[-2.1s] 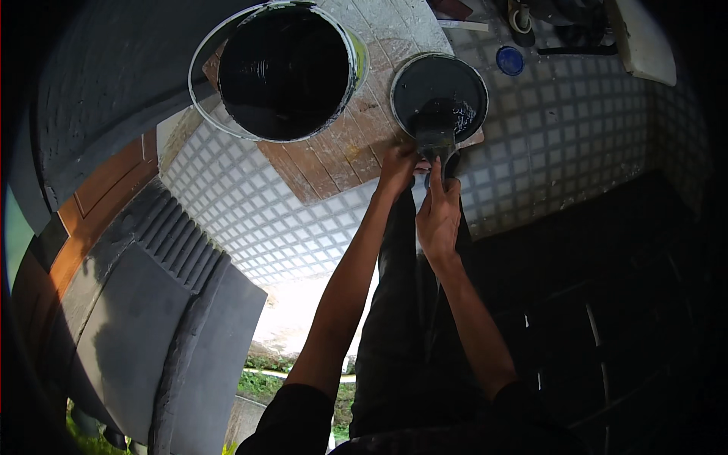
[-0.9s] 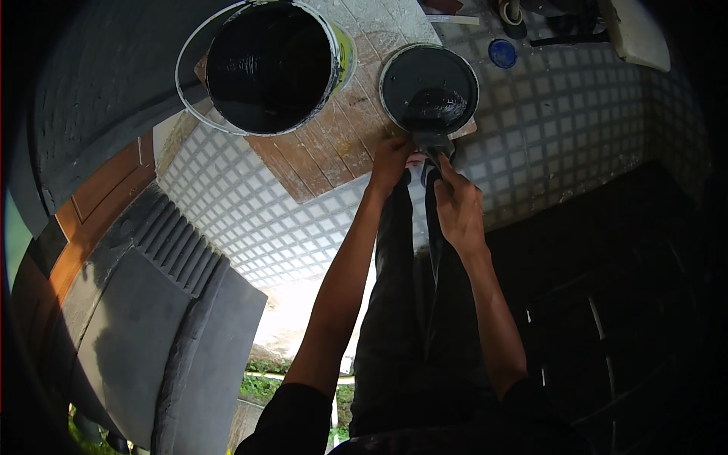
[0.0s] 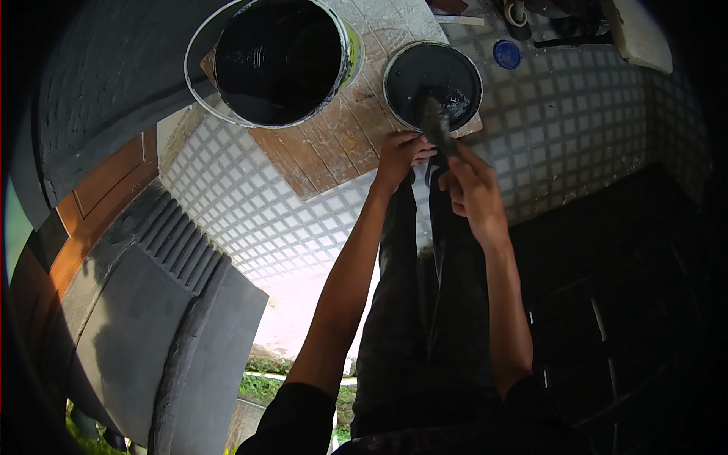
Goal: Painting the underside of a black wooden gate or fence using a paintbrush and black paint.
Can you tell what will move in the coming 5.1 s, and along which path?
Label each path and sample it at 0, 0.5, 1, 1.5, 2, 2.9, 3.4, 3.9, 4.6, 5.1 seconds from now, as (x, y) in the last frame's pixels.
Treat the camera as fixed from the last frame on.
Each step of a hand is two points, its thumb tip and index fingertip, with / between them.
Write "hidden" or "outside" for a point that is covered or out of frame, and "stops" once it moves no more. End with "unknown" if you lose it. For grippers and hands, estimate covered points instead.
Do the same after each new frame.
paintbrush: (437, 125) (438, 130) (443, 134) (441, 135) (453, 133) (456, 127) (449, 130) (442, 136) (445, 143) (432, 140)
right hand: (458, 160)/(444, 144) (458, 161)/(444, 160) (454, 171)/(448, 153) (449, 176)/(445, 159) (466, 172)/(464, 152) (477, 167)/(472, 148) (465, 168)/(463, 151) (456, 171)/(454, 154) (469, 168)/(456, 162) (450, 166)/(431, 159)

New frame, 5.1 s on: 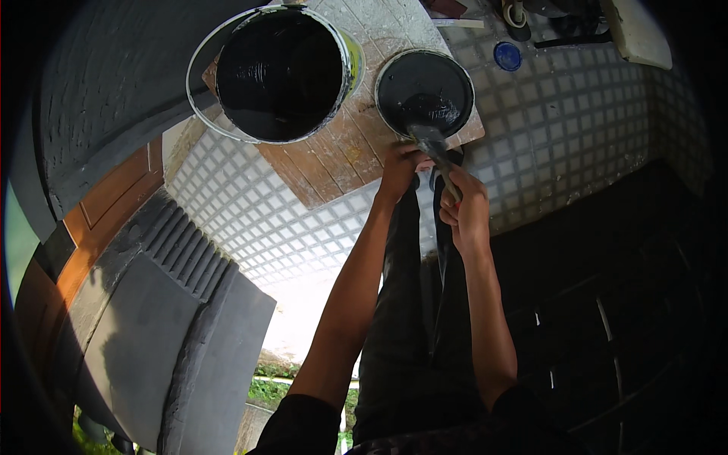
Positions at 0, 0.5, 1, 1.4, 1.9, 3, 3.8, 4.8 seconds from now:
paintbrush: (433, 149) (422, 145) (419, 136) (424, 146) (448, 142) (596, 418) outside outside
left hand: (424, 151)/(435, 148) (389, 146)/(399, 141) (391, 148)/(400, 141) (390, 146)/(399, 138) (390, 152)/(394, 144) (576, 116)/(568, 117) (631, 220)/(628, 212) (602, 386)/(599, 379)
right hand: (452, 174)/(433, 168) (418, 179)/(417, 168) (410, 170)/(412, 160) (415, 181)/(417, 170) (456, 183)/(457, 167) (596, 419)/(592, 414) outside outside

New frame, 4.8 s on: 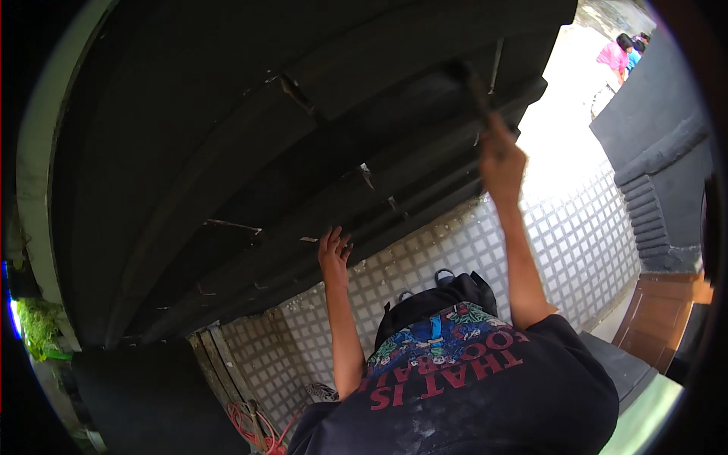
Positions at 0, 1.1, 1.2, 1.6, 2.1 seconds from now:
paintbrush: (477, 97) (290, 194) (322, 162) (494, 79) (324, 159)
right hand: (479, 141)/(483, 118) (332, 216)/(325, 188) (352, 185)/(348, 162) (498, 116)/(500, 98) (362, 179)/(354, 154)

